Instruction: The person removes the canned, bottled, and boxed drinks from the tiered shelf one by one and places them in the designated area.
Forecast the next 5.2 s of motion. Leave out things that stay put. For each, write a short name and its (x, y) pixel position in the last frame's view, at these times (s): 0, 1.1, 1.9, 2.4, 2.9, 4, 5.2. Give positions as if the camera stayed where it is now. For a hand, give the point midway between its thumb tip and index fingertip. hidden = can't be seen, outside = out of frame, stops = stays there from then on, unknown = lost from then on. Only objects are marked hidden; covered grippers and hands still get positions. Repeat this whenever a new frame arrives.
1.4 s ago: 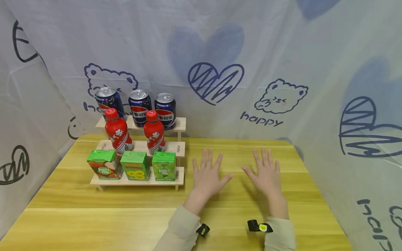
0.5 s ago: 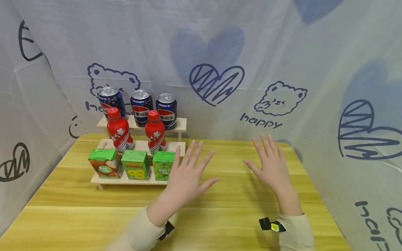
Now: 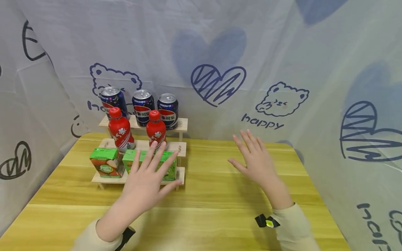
blue Pepsi can: (168, 112) (168, 112) (168, 112) (168, 112) (168, 112) (168, 112) (195, 116)
left hand: (179, 164) (102, 170) (106, 182) stops
right hand: (229, 147) (176, 155) (170, 124) (176, 101) (173, 95) (164, 105) (192, 111)

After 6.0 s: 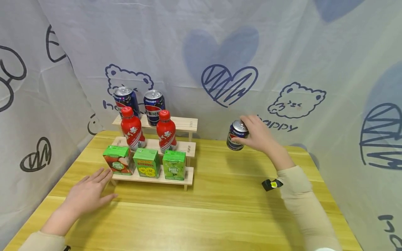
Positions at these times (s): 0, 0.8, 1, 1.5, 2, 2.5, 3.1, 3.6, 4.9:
blue Pepsi can: (237, 135) (261, 144) (265, 146) (275, 152) (280, 156) stops
right hand: (233, 130) (256, 137) (260, 138) (269, 145) (274, 148) (276, 147) (276, 146) (271, 137) (221, 106)

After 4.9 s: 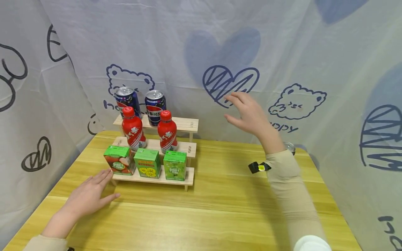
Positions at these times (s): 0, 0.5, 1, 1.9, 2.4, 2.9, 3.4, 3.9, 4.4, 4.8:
blue Pepsi can: (155, 107) (155, 107) (155, 107) (155, 107) (155, 108) (155, 108) (154, 104) (157, 96) (177, 95) (197, 101)
right hand: (222, 107) (197, 101) (172, 99) (155, 98) (153, 100) (153, 101) (153, 97) (155, 89) (174, 88) (193, 93)

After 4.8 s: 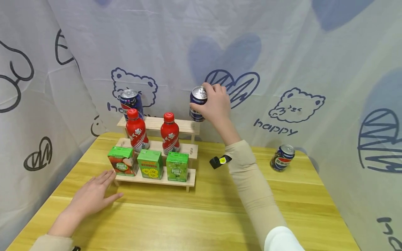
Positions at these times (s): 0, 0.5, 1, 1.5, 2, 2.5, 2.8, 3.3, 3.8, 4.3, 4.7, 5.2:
blue Pepsi can: (199, 104) (220, 117) (235, 131) (244, 142) (252, 150) (256, 153) stops
right hand: (195, 96) (216, 110) (231, 124) (240, 136) (248, 144) (252, 146) (254, 146) (255, 147) (255, 146) (255, 144) (252, 137) (241, 123)

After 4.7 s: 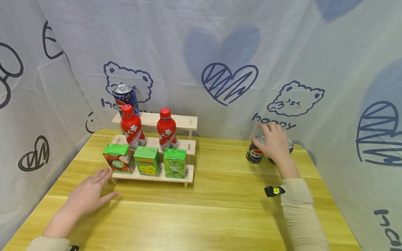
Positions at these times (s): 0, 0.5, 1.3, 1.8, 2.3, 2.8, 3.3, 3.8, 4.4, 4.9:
right hand: (251, 132) (240, 118) (208, 107) (186, 104) (163, 101) (142, 95) (129, 90) (124, 88) (124, 94) (124, 97)

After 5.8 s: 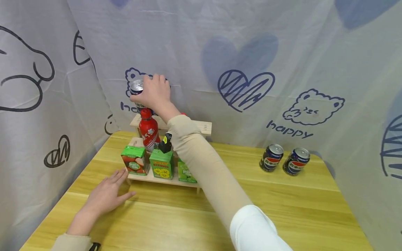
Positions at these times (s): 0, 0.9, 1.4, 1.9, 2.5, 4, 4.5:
blue Pepsi can: (141, 97) (160, 93) (180, 96) (203, 103) (226, 120) (242, 152) (244, 154)
right hand: (141, 92) (158, 87) (177, 90) (199, 97) (221, 114) (237, 146) (240, 147)

